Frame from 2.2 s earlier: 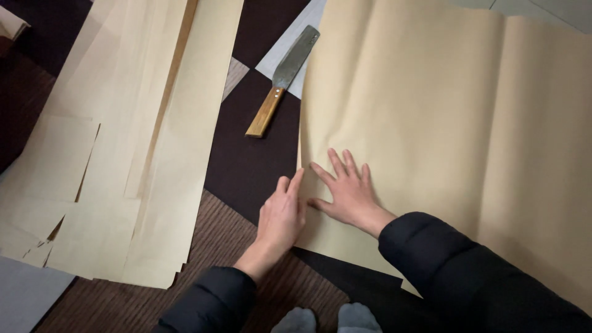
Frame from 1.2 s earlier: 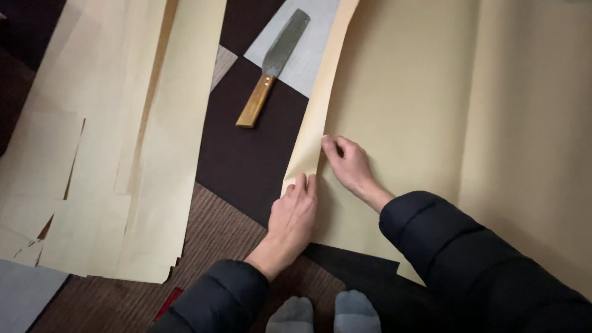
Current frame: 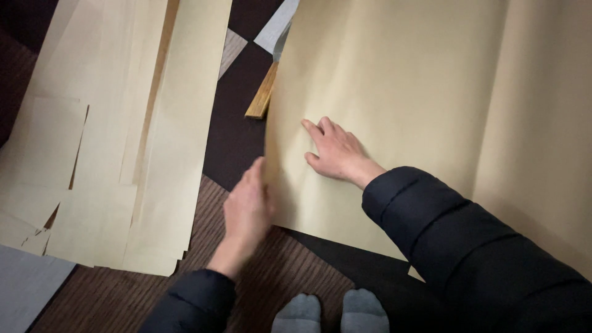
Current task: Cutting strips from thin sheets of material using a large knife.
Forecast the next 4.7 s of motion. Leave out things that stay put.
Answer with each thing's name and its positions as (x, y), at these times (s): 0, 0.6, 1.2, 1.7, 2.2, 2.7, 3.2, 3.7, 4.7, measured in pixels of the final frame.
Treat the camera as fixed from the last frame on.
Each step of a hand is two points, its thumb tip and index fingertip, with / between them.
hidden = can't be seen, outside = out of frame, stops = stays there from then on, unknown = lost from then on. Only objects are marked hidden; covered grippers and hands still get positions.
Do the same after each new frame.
large tan paper sheet: (439, 111) (452, 121) (449, 127) (450, 129) (452, 131) (451, 134) (450, 133) (450, 130) (449, 119)
left hand: (263, 192)/(261, 159) (319, 202)/(326, 172) (299, 205)/(310, 169) (298, 208)/(310, 172) (298, 207)/(309, 172) (299, 206)/(310, 173) (299, 208)/(309, 173) (299, 208)/(308, 173) (296, 215)/(305, 182)
right hand: (309, 155)/(308, 124) (330, 143)/(334, 153) (343, 147)/(350, 158) (343, 152)/(349, 160) (344, 154)/(352, 159) (343, 152)/(354, 160) (343, 153)/(355, 161) (342, 154)/(354, 163) (302, 185)/(299, 167)

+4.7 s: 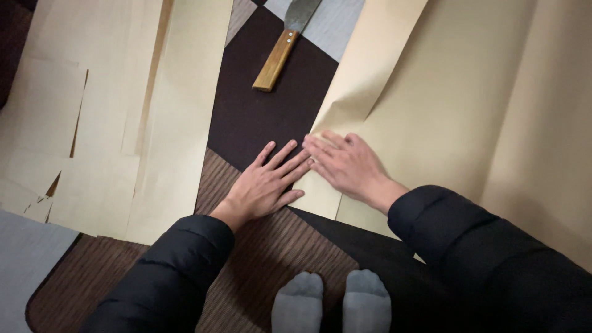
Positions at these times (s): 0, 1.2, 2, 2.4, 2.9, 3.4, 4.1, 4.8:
large tan paper sheet: (467, 97) (467, 95) (467, 96) (465, 89) (461, 87) (459, 92) (461, 88) (462, 94)
left hand: (302, 193)/(312, 161) (300, 181)/(312, 154) (275, 230)/(299, 212) (310, 162)/(320, 132) (309, 157)/(317, 127) (309, 154)/(318, 124) (311, 148)/(317, 120) (349, 64)/(353, 32)
right hand: (310, 163)/(306, 145) (324, 131)/(316, 106) (322, 135)/(314, 109) (323, 133)/(311, 109) (339, 68)/(332, 47) (321, 92)/(323, 66) (356, 0)/outside outside

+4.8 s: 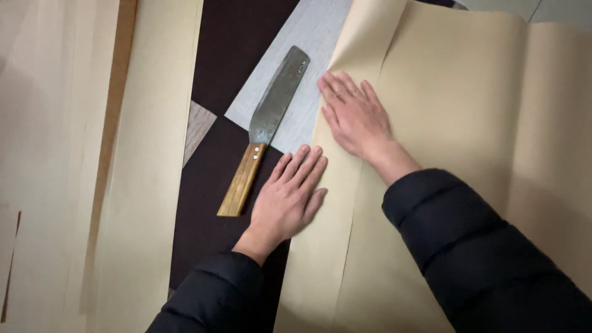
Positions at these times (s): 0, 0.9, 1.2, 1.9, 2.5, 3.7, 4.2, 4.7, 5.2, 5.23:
large knife with wooden handle: (265, 130) (265, 130) (265, 130) (265, 130) (265, 130) (265, 130) (265, 130) (265, 130) (260, 147) (259, 147)
large tan paper sheet: (458, 190) (458, 182) (459, 183) (438, 192) stops
left hand: (327, 191)/(326, 156) (330, 196)/(328, 160) (330, 197)/(330, 161) (324, 204)/(324, 170) (310, 231)/(312, 197) (303, 322)/(302, 283) (286, 327)/(290, 293) outside (249, 191)/(238, 160) (248, 195)/(238, 161)
right hand: (325, 107)/(320, 82) (343, 35)/(348, 7) (346, 26)/outside (320, 125)/(326, 93) (320, 177)/(318, 148) (300, 217)/(309, 190) (299, 219)/(307, 182) (299, 221)/(307, 181) (297, 225)/(306, 184) (297, 225)/(306, 184)

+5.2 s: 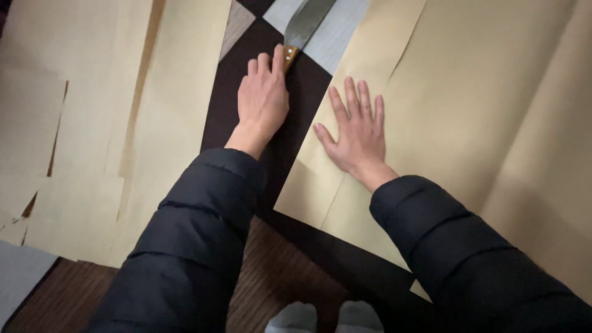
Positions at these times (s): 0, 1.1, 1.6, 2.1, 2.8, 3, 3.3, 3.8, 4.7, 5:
large knife with wooden handle: (297, 36) (290, 265) (286, 264) (280, 234) (267, 246) (273, 236) (264, 249) (264, 250) (266, 236) (273, 219)
left hand: (277, 88)/(274, 47) (275, 294)/(264, 270) (275, 295)/(263, 274) (280, 261)/(264, 244) (266, 277)/(251, 259) (272, 265)/(257, 247) (263, 280)/(246, 263) (264, 279)/(247, 262) (263, 267)/(249, 248) (271, 248)/(255, 229)
right hand: (319, 127)/(335, 87) (324, 121)/(338, 93) (325, 126)/(339, 92) (323, 128)/(340, 94) (320, 130)/(340, 94) (321, 130)/(340, 94) (320, 131)/(340, 94) (319, 133)/(338, 97) (318, 140)/(335, 104) (317, 142)/(336, 104)

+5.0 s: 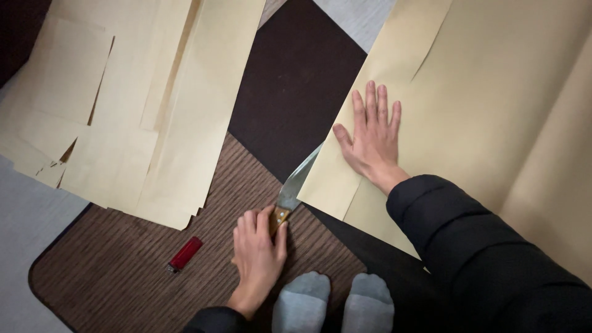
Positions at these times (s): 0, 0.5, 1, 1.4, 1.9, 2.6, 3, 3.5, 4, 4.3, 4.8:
large knife with wooden handle: (289, 197) (291, 186) (304, 153) (304, 145) (303, 139) (302, 138) (312, 117) (329, 82) (345, 48) (348, 39) (348, 39)
left hand: (284, 224)/(270, 205) (286, 211)/(272, 193) (297, 181)/(286, 160) (321, 184)/(324, 157) (304, 167)/(289, 141) (293, 167)/(282, 148) (303, 145)/(291, 127) (317, 112)/(307, 93) (334, 83)/(325, 62) (363, 98)/(365, 78) (365, 102)/(366, 77)
right hand: (338, 125)/(358, 90) (337, 126)/(364, 90) (337, 122)/(362, 88) (364, 65)/(376, 36) (376, 37)/(392, 6) (377, 33)/outside (380, 29)/outside (383, 28)/outside (378, 29)/outside (378, 29)/(401, 1) outside

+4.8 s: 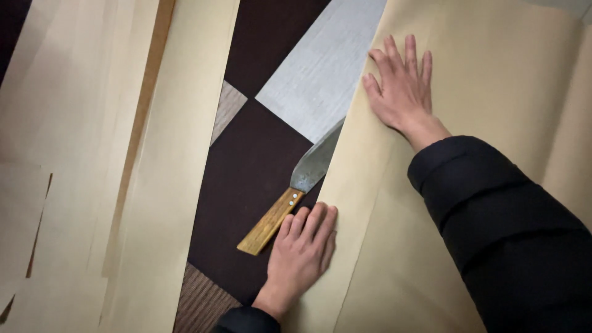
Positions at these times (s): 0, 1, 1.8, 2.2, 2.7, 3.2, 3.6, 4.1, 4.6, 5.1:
large knife with wooden handle: (304, 178) (301, 180) (321, 130) (331, 97) (346, 52) (364, 5) outside outside outside outside
left hand: (333, 231)/(331, 204) (293, 208)/(279, 189) (310, 156)/(295, 137) (319, 124)/(305, 104) (338, 85)/(322, 65) (352, 45)/(337, 25) (361, 11)/outside (365, 3)/outside (360, 11)/outside outside
right hand: (370, 78)/(374, 56) (372, 70)/(381, 37) (376, 60)/(404, 20) (378, 53)/(411, 10) (371, 53)/(407, 8) (373, 49)/(412, 2) (372, 47)/(410, 1) (374, 45)/(408, 4) (373, 48)/(404, 10) (369, 52)/(400, 14)

